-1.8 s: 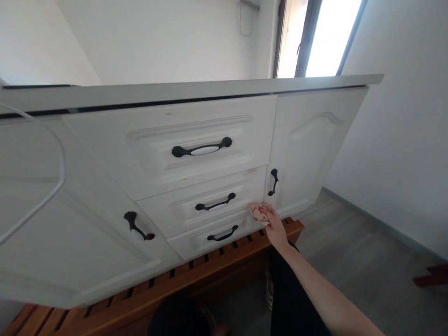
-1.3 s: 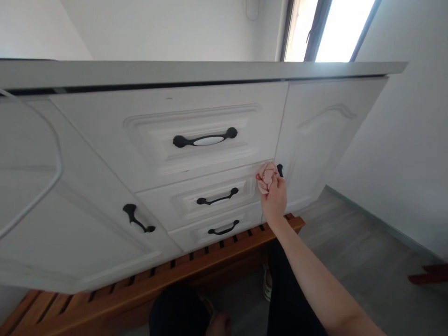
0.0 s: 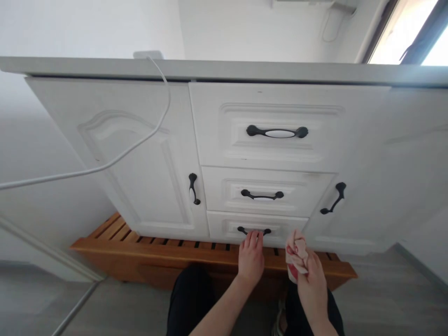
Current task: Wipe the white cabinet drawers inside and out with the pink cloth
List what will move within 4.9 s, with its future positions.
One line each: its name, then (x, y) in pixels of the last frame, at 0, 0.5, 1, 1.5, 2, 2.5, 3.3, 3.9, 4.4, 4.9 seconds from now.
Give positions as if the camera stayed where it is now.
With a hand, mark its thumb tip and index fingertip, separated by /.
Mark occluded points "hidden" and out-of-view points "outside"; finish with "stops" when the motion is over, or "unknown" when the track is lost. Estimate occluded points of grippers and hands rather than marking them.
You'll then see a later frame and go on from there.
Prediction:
pink cloth: (296, 254) (296, 261) (297, 269) (248, 245) (223, 222) (209, 254) (224, 215) (248, 217) (266, 219) (227, 217)
white drawer with black handle: (255, 229) (257, 230) (254, 247) (255, 274) (248, 267) (254, 279) (247, 268) (252, 262) (253, 266) (251, 268)
left hand: (258, 252)/(263, 233) (259, 254)/(265, 244) (265, 300)/(273, 287) outside/(277, 333) outside/(277, 333) outside/(278, 333) outside/(277, 333) outside/(276, 327) outside/(277, 334) outside/(276, 333)
right hand: (299, 264)/(297, 246) (298, 269)/(299, 257) (296, 252)/(293, 241) (252, 241)/(246, 239) (217, 214)/(216, 216) (214, 275)/(201, 253) (220, 223)/(220, 226) unknown

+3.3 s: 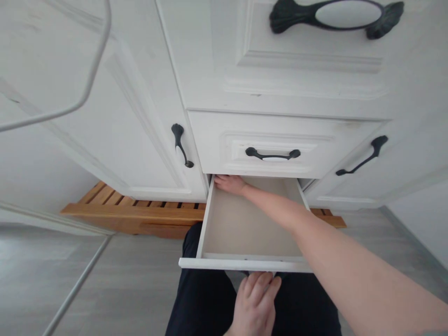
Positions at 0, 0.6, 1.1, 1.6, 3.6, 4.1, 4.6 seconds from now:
pink cloth: (223, 179) (249, 181) (268, 183) (225, 181) (220, 221) hidden hidden
white drawer with black handle: (252, 233) (256, 228) (257, 231) (255, 234) (261, 239) (254, 234) (255, 234)

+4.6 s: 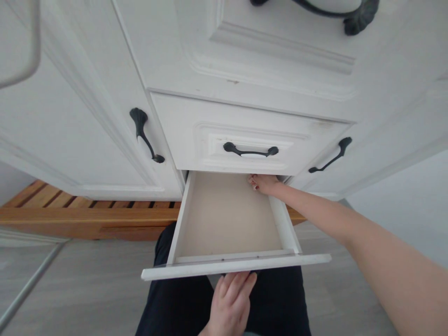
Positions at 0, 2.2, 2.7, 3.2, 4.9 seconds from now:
pink cloth: hidden (220, 183) (219, 234) hidden hidden
white drawer with black handle: (234, 231) (236, 235) (239, 245) (233, 234) (229, 234)

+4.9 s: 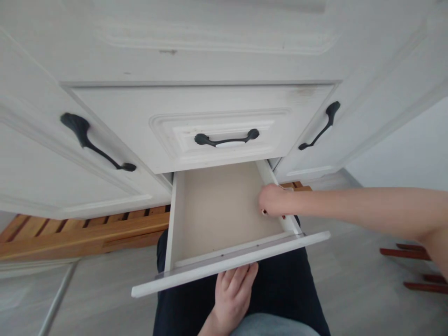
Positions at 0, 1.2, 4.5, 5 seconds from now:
pink cloth: hidden (159, 263) (103, 327) (202, 267)
white drawer with black handle: (225, 229) (232, 242) (230, 216) (233, 213)
left hand: (246, 277)/(256, 267) (248, 276)/(257, 266) (244, 276)/(251, 278) (247, 275)/(253, 270)

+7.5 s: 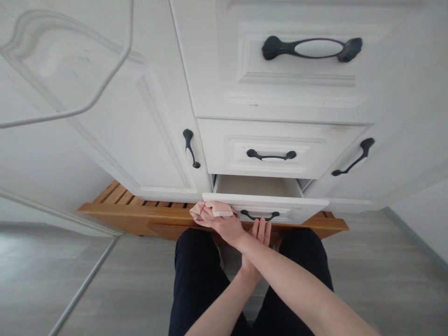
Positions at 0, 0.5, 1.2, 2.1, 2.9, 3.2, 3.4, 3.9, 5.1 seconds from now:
pink cloth: (209, 211) (225, 207) (229, 185) hidden (243, 193) (265, 194) (288, 203) (221, 182) (286, 204)
white drawer with black handle: (260, 203) (261, 191) stops
left hand: (268, 241)/(268, 222) (264, 283)/(269, 260) (253, 288)/(255, 281) (255, 284)/(254, 280) (257, 282)/(254, 281) stops
right hand: (213, 219)/(201, 212) (224, 212)/(221, 208) (234, 192)/(227, 185) unknown

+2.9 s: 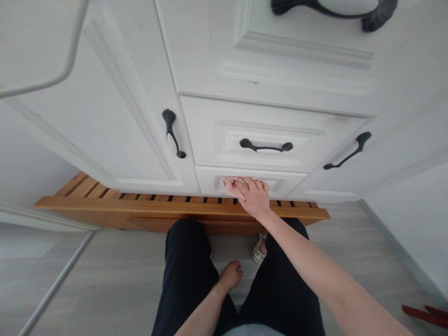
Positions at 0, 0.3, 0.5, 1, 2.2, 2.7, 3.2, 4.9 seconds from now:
pink cloth: (234, 187) (256, 187) (278, 196) (210, 175) (275, 196) (252, 193) (260, 191) (225, 202)
right hand: (240, 195)/(235, 183) (263, 194)/(260, 183) (283, 201)/(282, 192) (214, 181)/(210, 171) (276, 201)/(269, 197) (254, 200)/(248, 195) (259, 199)/(256, 198) (227, 202)/(227, 202)

